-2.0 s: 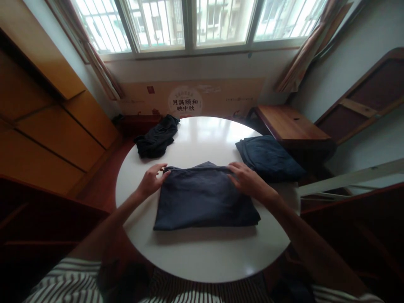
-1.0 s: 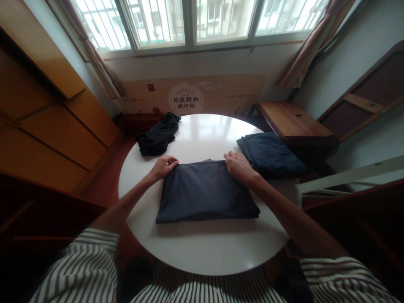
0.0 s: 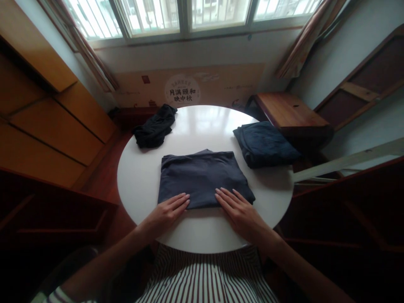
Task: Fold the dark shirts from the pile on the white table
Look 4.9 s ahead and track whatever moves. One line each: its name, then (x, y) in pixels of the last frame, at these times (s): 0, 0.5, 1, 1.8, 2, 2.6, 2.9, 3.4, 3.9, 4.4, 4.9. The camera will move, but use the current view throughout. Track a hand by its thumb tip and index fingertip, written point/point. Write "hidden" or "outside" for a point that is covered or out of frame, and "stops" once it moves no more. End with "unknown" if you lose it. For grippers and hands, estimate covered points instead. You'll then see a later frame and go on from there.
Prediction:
dark gray-blue shirt: (203, 179) (200, 178) (205, 184) (203, 185) (203, 185) (203, 185) (203, 159) (202, 163) (198, 178) stops
left hand: (184, 212)/(194, 204) (215, 216)/(223, 193) (195, 181)/(202, 175) (174, 157)/(175, 156) (176, 162)/(175, 156) (176, 160)/(176, 163) (172, 131)/(175, 125) (163, 185)/(176, 185) (162, 210)/(169, 199) (162, 205)/(166, 209) (200, 188)/(203, 172)
right hand: (223, 208)/(211, 196) (219, 187)/(216, 173) (221, 163)/(224, 157) (206, 158)/(205, 158) (205, 162)/(208, 161) (209, 169)/(208, 165) (212, 141)/(215, 141) (224, 178)/(212, 175) (251, 197)/(232, 193) (221, 206)/(214, 210) (198, 164)/(195, 154)

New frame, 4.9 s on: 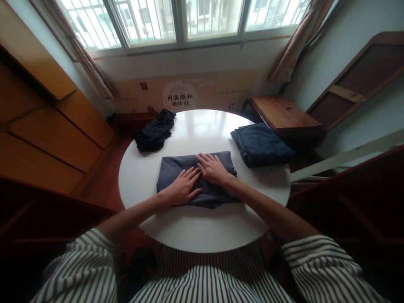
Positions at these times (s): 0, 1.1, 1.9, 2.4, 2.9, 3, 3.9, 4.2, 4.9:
left hand: (201, 189)/(203, 173) (176, 165)/(177, 157) (162, 206)/(161, 199) (152, 222)/(161, 215) (161, 173)/(165, 174) (171, 170)/(176, 169) (204, 170)/(210, 160) (199, 163)/(204, 157) (171, 160)/(167, 162)
right hand: (199, 166)/(195, 157) (207, 231)/(194, 210) (164, 174)/(158, 175) (162, 170)/(162, 174) (160, 206)/(162, 183) (159, 221)/(160, 193) (215, 207)/(207, 188) (216, 251)/(201, 228) (199, 248)/(185, 218)

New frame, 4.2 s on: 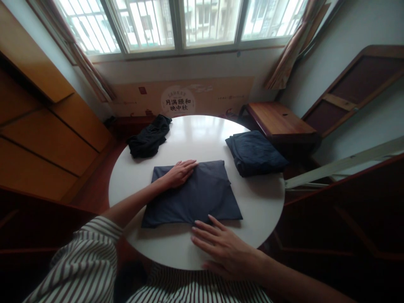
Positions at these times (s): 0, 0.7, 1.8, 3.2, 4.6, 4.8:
dark gray-blue shirt: (191, 194) (191, 194) (214, 188) (213, 190) (198, 143) (197, 170)
left hand: (192, 171)/(198, 164) (163, 168)/(160, 168) (225, 203)/(228, 191) (197, 161)/(195, 163) (187, 163)/(194, 159) (187, 197)/(193, 189)
right hand: (205, 269)/(190, 242) (187, 265)/(173, 231) (222, 172)/(214, 171) (196, 226)/(197, 229) (214, 163)/(204, 162) (208, 202)/(203, 192)

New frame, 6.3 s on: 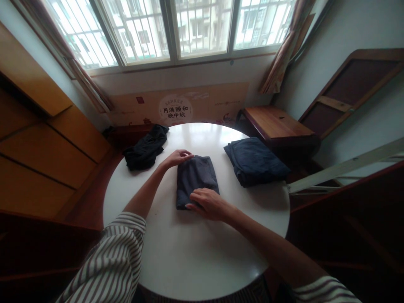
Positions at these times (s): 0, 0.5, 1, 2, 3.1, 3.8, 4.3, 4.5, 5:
left hand: (194, 157)/(192, 159) (198, 157)/(195, 161) (198, 155)/(196, 160) (179, 215)/(174, 216) (208, 210)/(215, 201) (210, 210)/(220, 202) (213, 213)/(220, 206) (214, 214)/(220, 207) (210, 218)/(219, 209)
right hand: (188, 203)/(195, 204) (206, 189)/(210, 175) (210, 195)/(224, 204) (218, 184)/(215, 183) unknown

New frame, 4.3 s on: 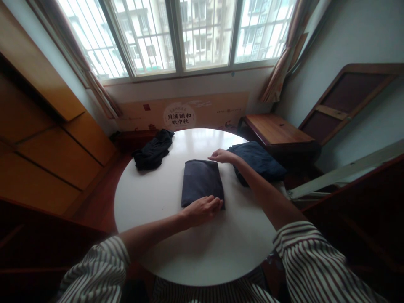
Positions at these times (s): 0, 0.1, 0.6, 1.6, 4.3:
dark gray-blue shirt: (202, 183) (202, 182) (203, 183) (203, 184) (256, 163)
left hand: (216, 209)/(222, 203) (216, 210)/(222, 204) (213, 213)/(221, 205) (199, 165)/(195, 167) (238, 149)/(239, 146)
right hand: (209, 161)/(211, 162) (209, 163)/(210, 163) (205, 161)/(204, 161) (209, 184)/(215, 174) (238, 184)/(239, 169)

